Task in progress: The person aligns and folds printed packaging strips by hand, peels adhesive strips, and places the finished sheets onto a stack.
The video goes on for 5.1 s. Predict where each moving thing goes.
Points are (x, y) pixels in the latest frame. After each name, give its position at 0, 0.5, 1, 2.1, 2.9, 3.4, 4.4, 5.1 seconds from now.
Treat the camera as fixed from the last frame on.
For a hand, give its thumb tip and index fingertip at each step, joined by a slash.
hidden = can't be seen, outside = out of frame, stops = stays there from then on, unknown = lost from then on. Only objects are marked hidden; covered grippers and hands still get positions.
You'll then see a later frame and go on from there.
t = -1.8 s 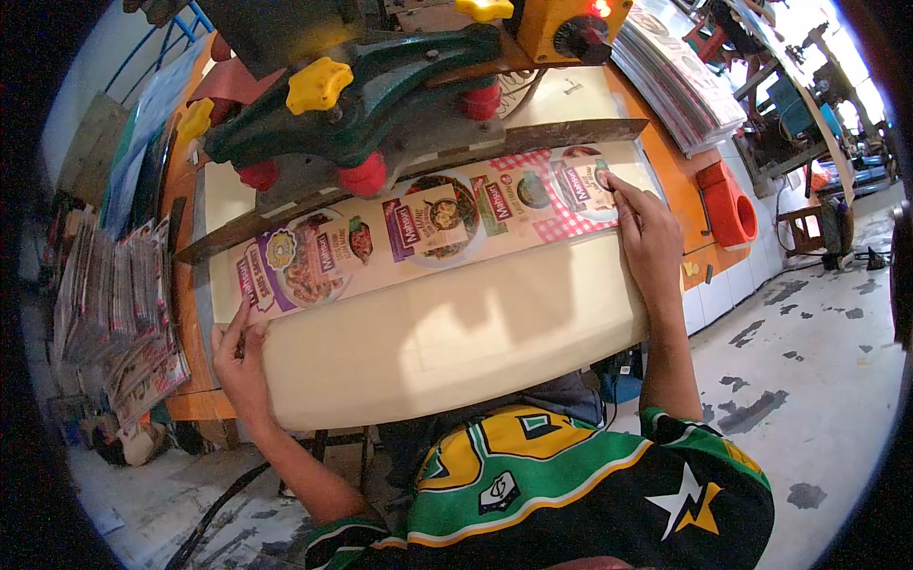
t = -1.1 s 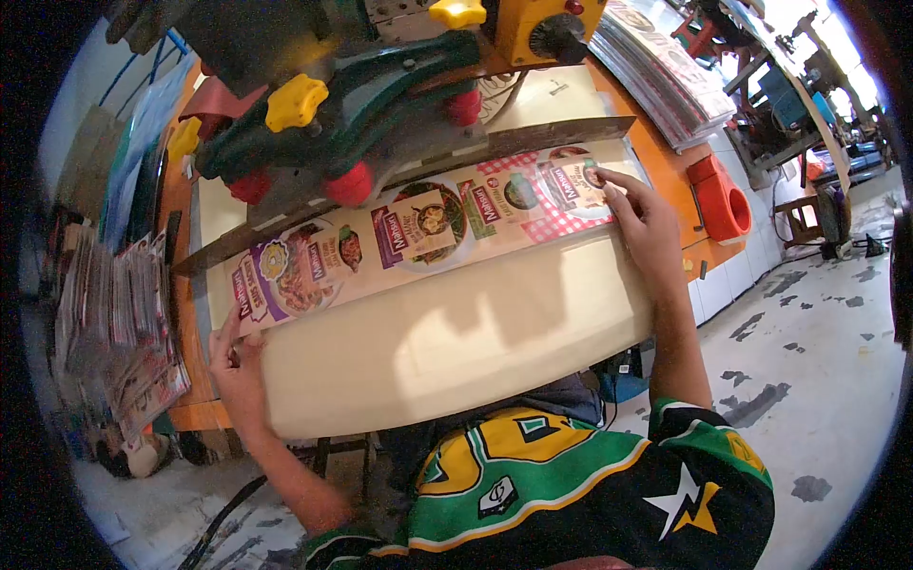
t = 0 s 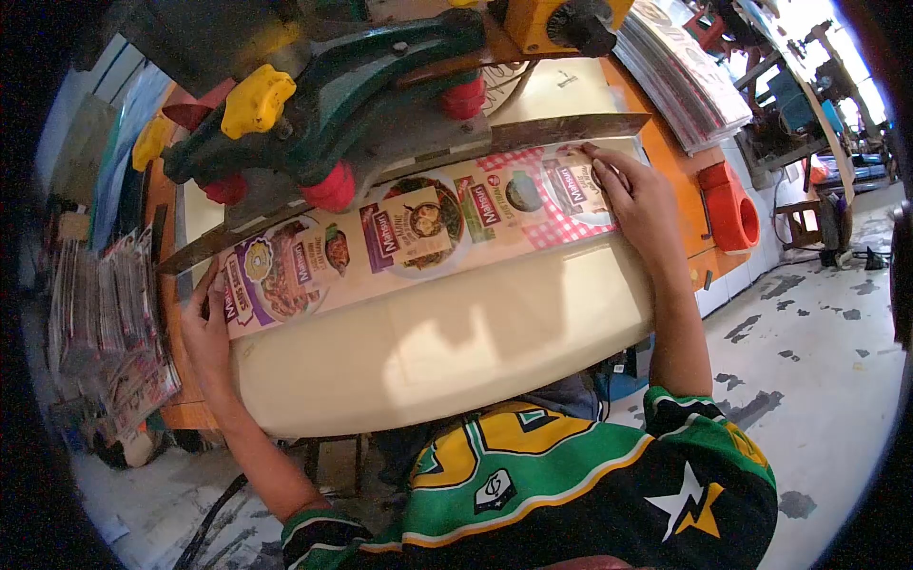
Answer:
long printed packaging strip in clear plastic: (414, 228) (409, 230) (405, 233) (403, 245) (403, 262) (405, 264) (415, 263) (402, 267)
left hand: (215, 282)/(213, 260) (215, 283)/(211, 259) (209, 286)/(203, 267) (211, 287)/(195, 269) (202, 274)/(195, 254) (179, 297)/(193, 300) (175, 310)/(187, 317) (175, 311)/(188, 324)
right hand: (600, 166)/(597, 154) (599, 165)/(596, 153) (610, 170)/(603, 148) (630, 175)/(612, 134) (609, 202)/(595, 196) (632, 195)/(615, 191) (652, 178)/(635, 180) (659, 159)/(648, 169)

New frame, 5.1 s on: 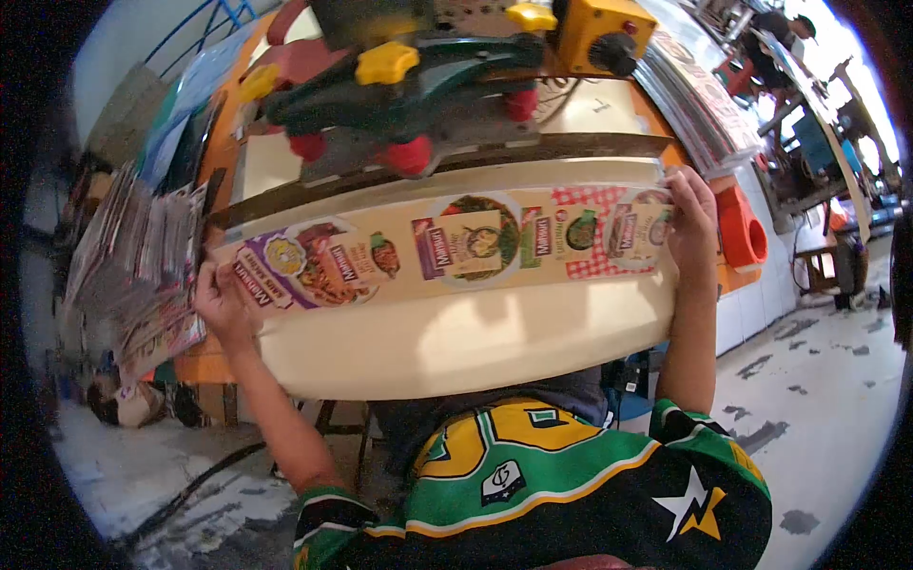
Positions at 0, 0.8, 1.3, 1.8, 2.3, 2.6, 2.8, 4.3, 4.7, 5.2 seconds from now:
long printed packaging strip in clear plastic: (456, 242) (420, 251) (428, 270) (437, 267) (424, 270) (419, 261) (438, 267) (431, 349) stops
left hand: (219, 262)/(228, 279) (222, 263)/(227, 283) (210, 262)/(215, 277) (203, 261)/(214, 274) (190, 279)/(201, 284) (172, 298)/(185, 293) (177, 305)/(189, 300) (525, 228)/(514, 222) (533, 225)/(525, 217) (543, 220)/(534, 213)
right hand: (678, 177)/(669, 185) (671, 174)/(662, 183) (660, 178)/(652, 189) (646, 183)/(650, 199) (570, 208)/(583, 199) (625, 216)/(635, 207) (658, 223)/(662, 218) (540, 270)/(544, 275) stops

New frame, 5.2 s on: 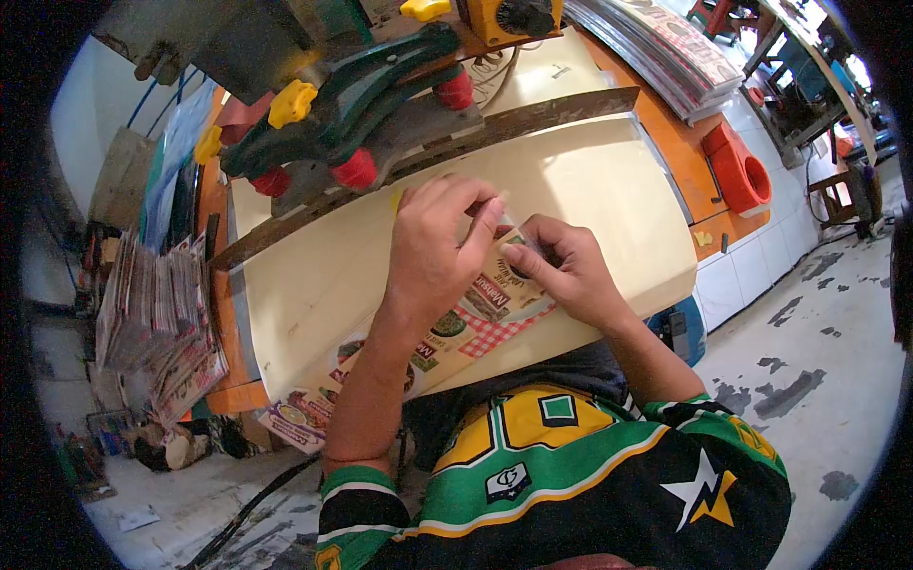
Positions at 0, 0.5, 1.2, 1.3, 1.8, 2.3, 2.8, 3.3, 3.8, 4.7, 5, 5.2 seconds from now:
long printed packaging strip in clear plastic: (415, 348) (421, 349) (423, 358) (425, 363) (432, 406) (450, 394) (437, 404) (411, 418) (414, 428) (638, 319) (662, 242) (614, 179)
left hand: (497, 204)/(489, 199) (497, 199)/(484, 203) (500, 215)/(498, 224) (494, 221)/(490, 228) (445, 314)/(442, 295) (437, 325)/(450, 313) (411, 342)/(428, 338) (376, 366)/(398, 365) (325, 371)/(355, 378) (196, 434)/(201, 435) (184, 405)/(185, 394) (191, 378)/(177, 371)
right hand: (508, 252)/(522, 258) (511, 253)/(525, 259) (509, 266)/(521, 269) (510, 272)/(519, 272) (490, 343)/(498, 330) (474, 359)/(476, 336) (445, 382)/(449, 355) (423, 403)/(430, 386) (434, 413)/(435, 399) (842, 196)/(829, 181) (830, 181)/(817, 160) (800, 164)/(782, 143)

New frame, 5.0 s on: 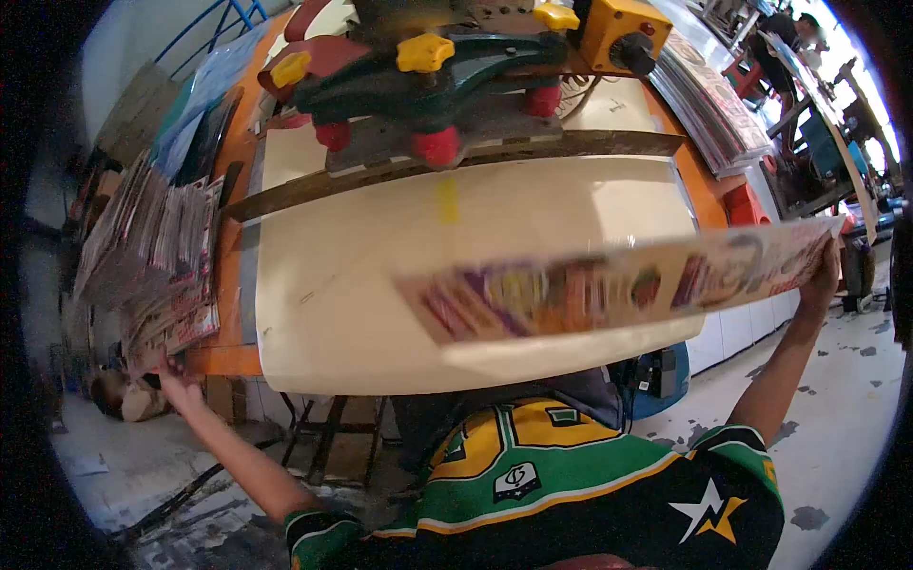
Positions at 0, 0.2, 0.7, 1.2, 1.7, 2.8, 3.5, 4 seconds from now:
long printed packaging strip in clear plastic: (671, 281) (640, 215) (597, 231) (544, 268) (462, 345) (515, 231) (520, 226) (460, 300)
left hand: (158, 355)/(161, 345) (176, 328)/(160, 317) (288, 273)/(293, 260) (284, 278)/(289, 274) (162, 316)/(172, 300) (160, 465)/(158, 456) (175, 412)/(186, 409) (316, 423)/(325, 402)
right hand: (829, 249)/(822, 229) (806, 230)/(794, 210) (783, 231)/(771, 208) (774, 262)/(760, 238) (634, 365)/(601, 340) (717, 267)/(722, 248) (728, 257)/(725, 240) (682, 247)/(676, 241)

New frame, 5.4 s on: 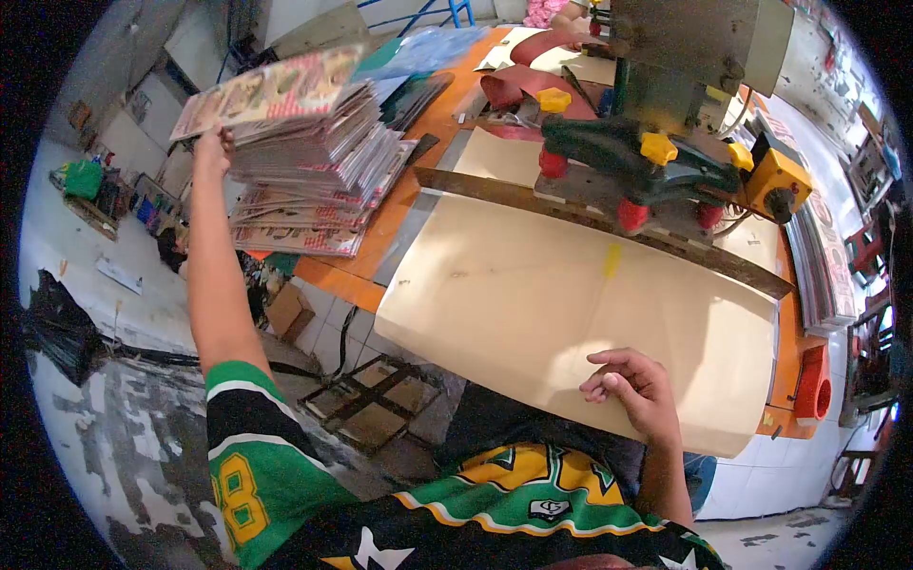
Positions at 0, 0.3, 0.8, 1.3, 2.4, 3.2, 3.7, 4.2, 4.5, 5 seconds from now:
long printed packaging strip in clear plastic: (265, 94) (291, 114) stops
left hand: (217, 118)/(221, 125) (243, 131)/(249, 138) (230, 136)/(225, 146) (326, 63)/(332, 66) (350, 82)/(348, 87) (352, 87)/(351, 91) (354, 85)/(352, 90) (356, 88)/(355, 90) (352, 86)/(352, 87) (355, 80)/(359, 78)

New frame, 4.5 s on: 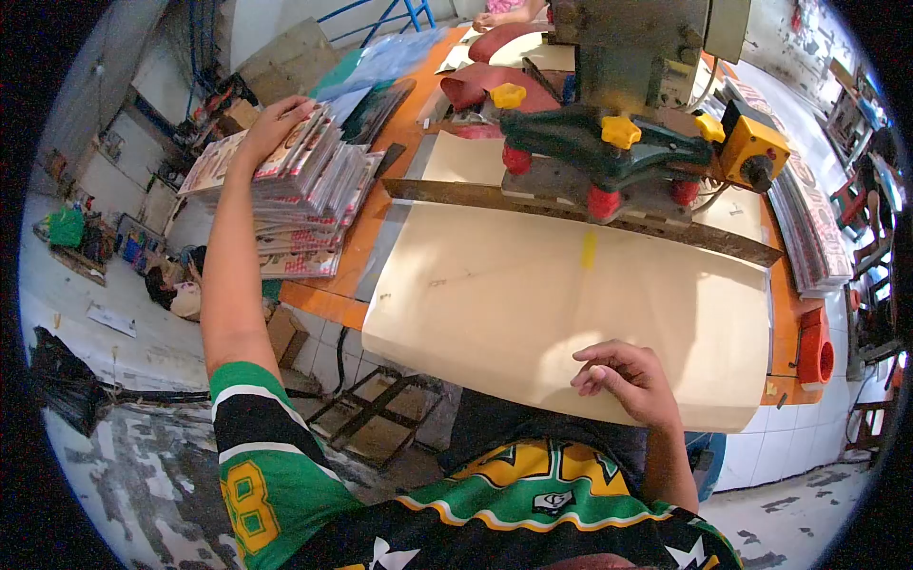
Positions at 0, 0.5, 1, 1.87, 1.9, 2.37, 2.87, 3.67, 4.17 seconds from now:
left hand: (309, 106)/(310, 106) (310, 100)/(315, 97) (285, 112)/(290, 113) (291, 117)/(294, 113) (292, 116)/(294, 113) (292, 113)/(292, 113) (286, 104)/(293, 103) (288, 120)/(293, 112) (283, 118)/(284, 104)

